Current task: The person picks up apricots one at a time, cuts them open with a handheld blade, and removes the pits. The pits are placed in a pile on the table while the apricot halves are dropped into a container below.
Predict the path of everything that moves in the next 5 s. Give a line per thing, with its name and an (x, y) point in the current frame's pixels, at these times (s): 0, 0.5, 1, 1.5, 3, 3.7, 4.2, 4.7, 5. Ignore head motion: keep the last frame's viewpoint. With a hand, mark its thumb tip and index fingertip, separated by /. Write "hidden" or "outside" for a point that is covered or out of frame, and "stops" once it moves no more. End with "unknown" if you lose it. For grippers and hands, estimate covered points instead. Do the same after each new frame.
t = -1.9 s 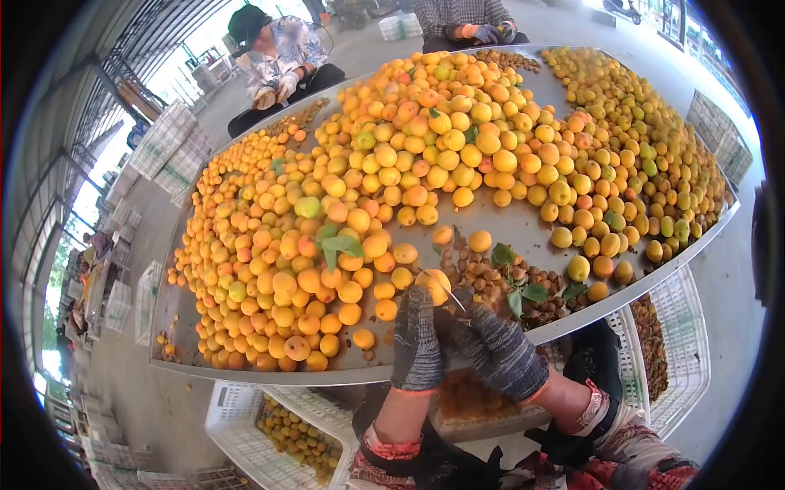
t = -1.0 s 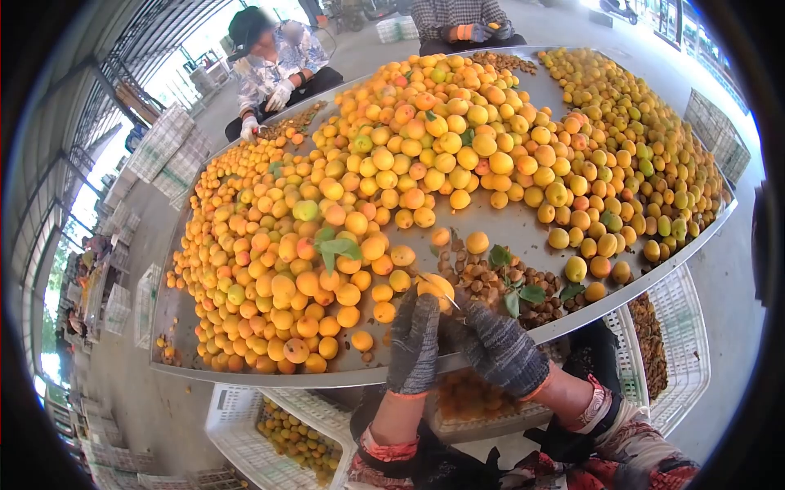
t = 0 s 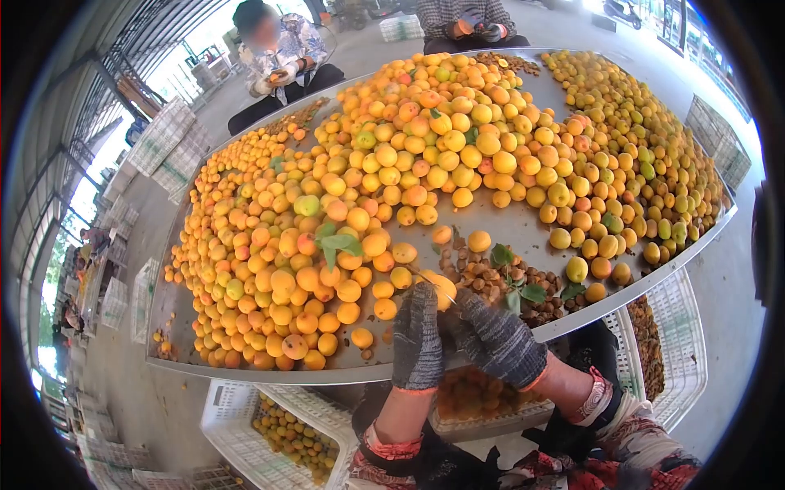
curved knife with red handle: (457, 305) (462, 301) (467, 306) (473, 302) (529, 273) (514, 293) (503, 305) (573, 226) (547, 233)
orange apricot: (438, 293) (437, 291) (444, 300) (448, 295) (464, 306) (477, 300) (460, 310) (469, 311) (468, 319)
left hand: (426, 293)/(431, 286) (442, 302)/(439, 284) (460, 306)/(447, 281) (462, 303)/(448, 282) (430, 291)/(455, 287) (484, 309)/(476, 283) (452, 299)/(457, 278) (451, 296)/(474, 290) (447, 294)/(468, 292)
right hand: (462, 332)/(454, 299) (477, 339)/(458, 314) (488, 341)/(470, 319) (486, 347)/(471, 329) (508, 317)/(497, 276) (492, 327)/(489, 284) (496, 331)/(478, 298) (527, 239)/(527, 218) (505, 249)/(504, 226)

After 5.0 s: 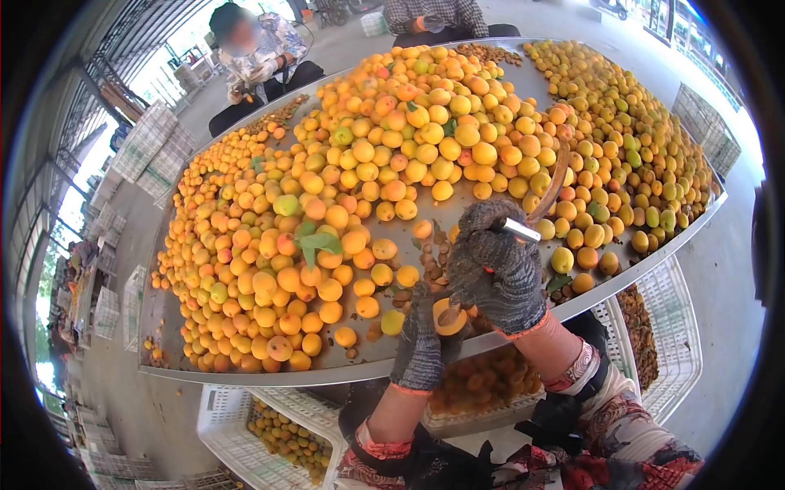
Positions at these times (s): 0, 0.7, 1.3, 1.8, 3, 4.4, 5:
curved knife with red handle: (525, 227) (475, 264) (479, 220) (439, 252) (490, 263) (456, 297) (458, 288)
orange apricot: (449, 316) (452, 321) (436, 308) (449, 315) (492, 348) hidden hidden
red-blushed apricot: (345, 337) (345, 337) (345, 337) (345, 337) (345, 337) (415, 283) (320, 282)
left hand: (425, 291)/(448, 288) (456, 314)/(429, 285) (417, 281)/(432, 278) (442, 286)/(448, 277) (499, 354)/(495, 334) (409, 298)/(409, 268) (321, 293)/(323, 271)
right hand: (480, 245)/(479, 220) (455, 261)/(442, 241) (450, 230)/(444, 224) (428, 271)/(419, 255) (475, 285)/(471, 268) (460, 326)/(457, 299) (455, 314)/(452, 281)

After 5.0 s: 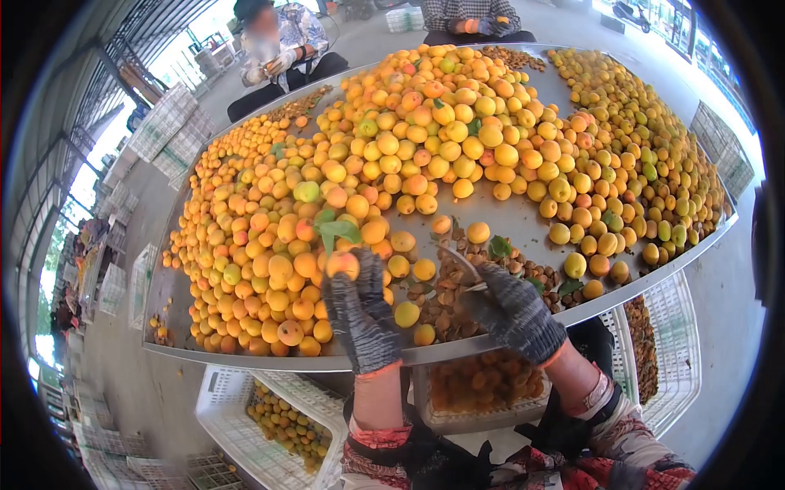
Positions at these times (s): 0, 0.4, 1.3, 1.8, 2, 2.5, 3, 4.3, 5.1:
curved knife with red handle: (476, 282) (396, 303) (411, 267) (424, 301) (421, 301) (430, 301) (442, 290) (499, 293) (498, 256)
red-blushed apricot: (342, 266) (287, 293) (331, 275) (376, 279) (382, 284) (400, 295) (420, 279) (409, 280) (456, 286)
left hand: (342, 277)/(345, 256) (284, 302)/(285, 286) (332, 287)/(330, 264) (368, 293)/(374, 262) (373, 299)/(382, 264) (398, 304)/(402, 276) (416, 289)/(423, 269) (408, 280)/(421, 271) (431, 289)/(446, 280)
right hand: (472, 308)/(471, 275) (405, 326)/(396, 296) (421, 272)/(411, 259) (428, 333)/(423, 288) (423, 329)/(417, 278) (433, 335)/(425, 287) (440, 326)/(436, 287) (486, 321)/(482, 290) (471, 292)/(474, 272)

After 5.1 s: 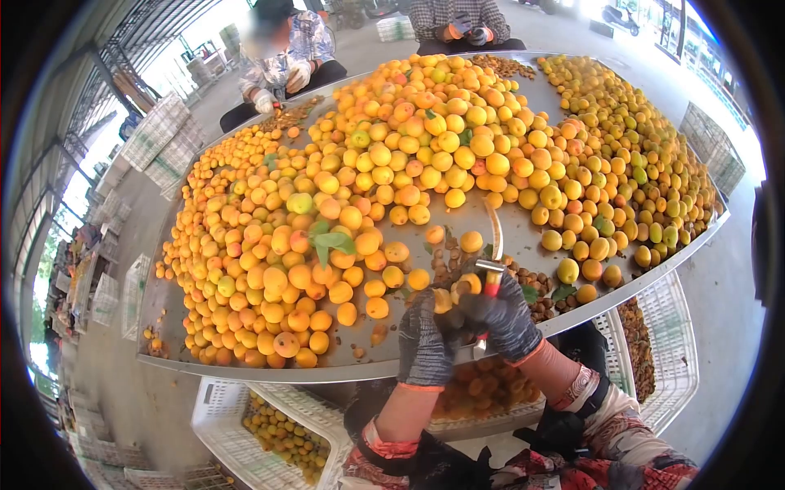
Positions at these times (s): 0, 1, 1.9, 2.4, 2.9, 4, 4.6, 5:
curved knife with red handle: (492, 265) (488, 282) (536, 250) (574, 239) (587, 247) (527, 241) (483, 280) (479, 296)
red-blushed apricot: (451, 295) (450, 306) (463, 294) (472, 295) (479, 289) (463, 277) (458, 284) (452, 294)
left hand: (427, 298)/(441, 290) (458, 300)/(456, 284) (445, 289)/(452, 272) (472, 303)/(465, 278) (474, 294)/(472, 274) (461, 285)/(458, 269) (464, 284)/(463, 275) (460, 296)/(457, 289)
right hand: (467, 300)/(469, 281) (477, 308)/(480, 268) (514, 254)/(506, 239) (545, 221)/(547, 207) (535, 236)/(547, 217) (537, 206)/(531, 215) (478, 302)/(467, 273) (477, 314)/(466, 283)

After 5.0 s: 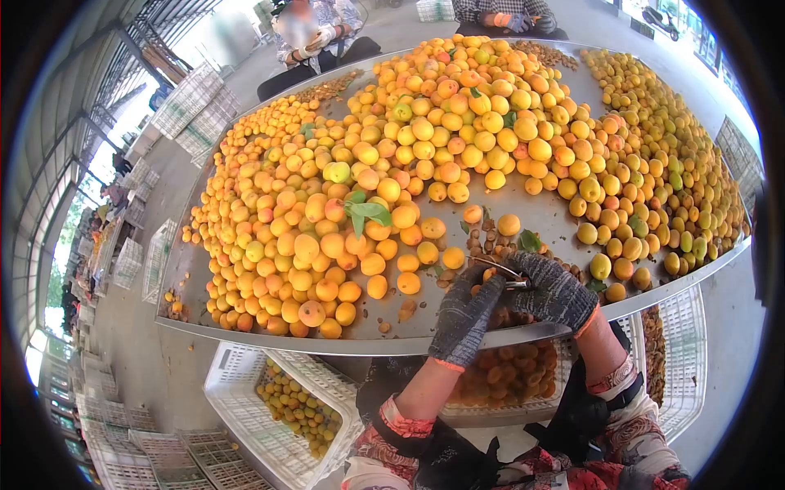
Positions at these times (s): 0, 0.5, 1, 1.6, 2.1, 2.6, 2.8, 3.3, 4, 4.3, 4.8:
curved knife with red handle: (515, 281) (542, 266) (534, 280) (534, 269) (504, 287) (497, 277) (491, 279) (489, 279) (545, 263) (511, 269) (521, 270)
red-blushed apricot: (488, 276) (519, 351) hidden hidden hidden hidden hidden hidden hidden hidden hidden
yellow-orange apricot: (408, 283) (408, 283) (410, 284) (474, 268) (476, 273) (477, 270) (471, 265) (472, 268) (469, 272) (495, 285) (486, 281)
left hand: (496, 278)/(493, 270) (528, 359)/(531, 321) (425, 289)/(402, 274) (472, 279)/(465, 254) (470, 279)/(470, 258) (485, 283)/(480, 265) (462, 274)/(462, 267) (469, 276)/(465, 266) (458, 268)/(470, 270) (479, 289)/(478, 278) (471, 285)/(477, 274)
right hand: (511, 298)/(503, 265) (527, 284)/(524, 257) (530, 295)/(532, 269) (542, 296)/(544, 265) (508, 319)/(507, 293) (507, 318)/(497, 286) (493, 318)/(491, 282) (496, 308)/(494, 285) (525, 301)/(526, 256) (503, 310)/(501, 256) (483, 306)/(511, 248)

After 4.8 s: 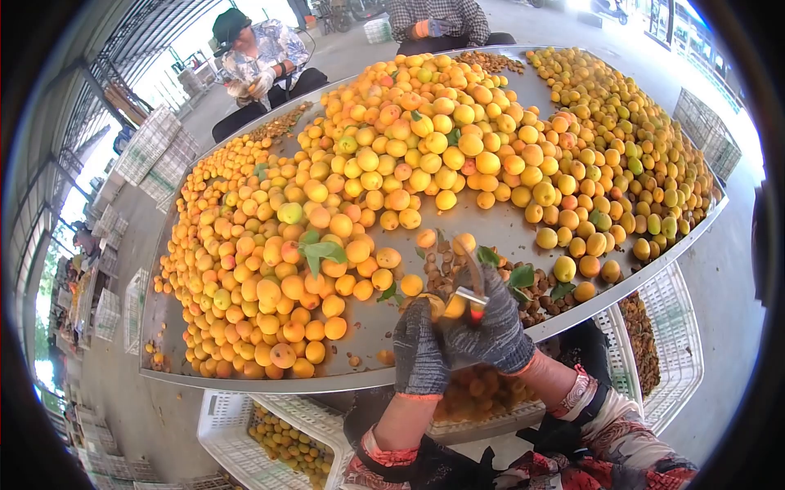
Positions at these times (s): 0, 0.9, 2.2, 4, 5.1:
curved knife with red handle: (473, 293) (490, 281) (521, 267) (530, 235) (508, 273)
yellow-orange apricot: (442, 306) (448, 298) (450, 305) (457, 302) hidden
left hand: (428, 312)/(434, 299) (445, 306)/(441, 289) (449, 306)/(450, 292) (442, 294)/(447, 286) (426, 293)/(407, 274)
right hand: (440, 333)/(460, 272) (476, 305)/(472, 287) (506, 271)/(502, 263) (495, 257)/(490, 229) (493, 288)/(488, 262)

